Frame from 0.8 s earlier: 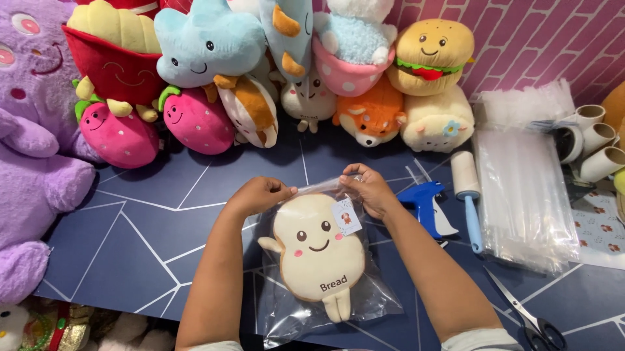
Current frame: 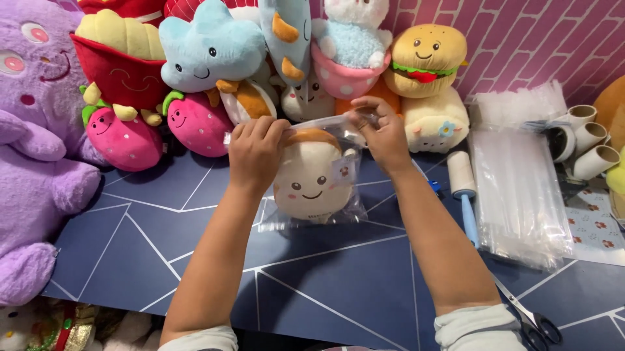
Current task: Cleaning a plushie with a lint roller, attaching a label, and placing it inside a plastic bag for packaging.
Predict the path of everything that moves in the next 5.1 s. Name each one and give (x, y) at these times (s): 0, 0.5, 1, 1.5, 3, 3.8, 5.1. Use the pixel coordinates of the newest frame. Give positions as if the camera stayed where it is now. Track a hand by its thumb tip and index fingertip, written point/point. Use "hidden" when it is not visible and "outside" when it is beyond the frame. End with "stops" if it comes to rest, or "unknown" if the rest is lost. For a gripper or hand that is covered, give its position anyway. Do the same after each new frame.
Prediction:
bread plushie in clear plastic bag: (312, 175) (319, 212) (330, 205) stops
left hand: (292, 126)/(286, 125) (308, 259)/(309, 262) (349, 256)/(330, 266) (330, 280)/(340, 274) (337, 248)/(344, 245) (338, 247)/(344, 244) (337, 249)/(353, 247)
right hand: (347, 115)/(353, 101) (367, 257)/(360, 257) (362, 252)/(357, 249) (355, 257)/(348, 255) (612, 162)/(594, 175) (589, 176)/(590, 178) (351, 249)/(341, 252)

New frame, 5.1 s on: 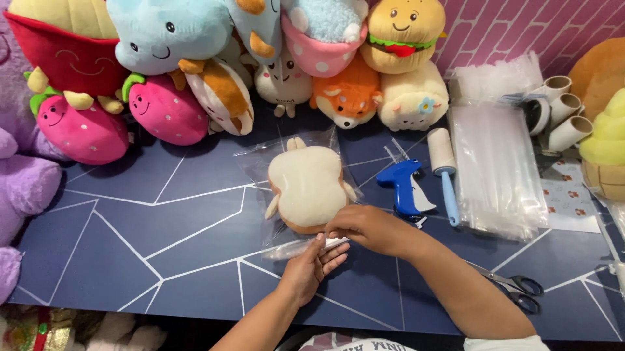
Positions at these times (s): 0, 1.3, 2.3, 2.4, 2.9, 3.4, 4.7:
bread plushie in clear plastic bag: (308, 191) (307, 191) (308, 191) (309, 191) (307, 189) (290, 198) (209, 213)
left hand: (322, 234)/(338, 231) (319, 233)/(336, 233) (316, 232)/(330, 231) (314, 232)/(327, 231) (323, 264)/(325, 239) (282, 248)/(240, 191) (221, 244)/(191, 220)
right hand: (335, 235)/(325, 238) (325, 232)/(333, 228) (324, 240)/(331, 228) (320, 246)/(329, 227) (327, 226)/(329, 230) (308, 175)/(297, 169) (278, 219)/(277, 196)

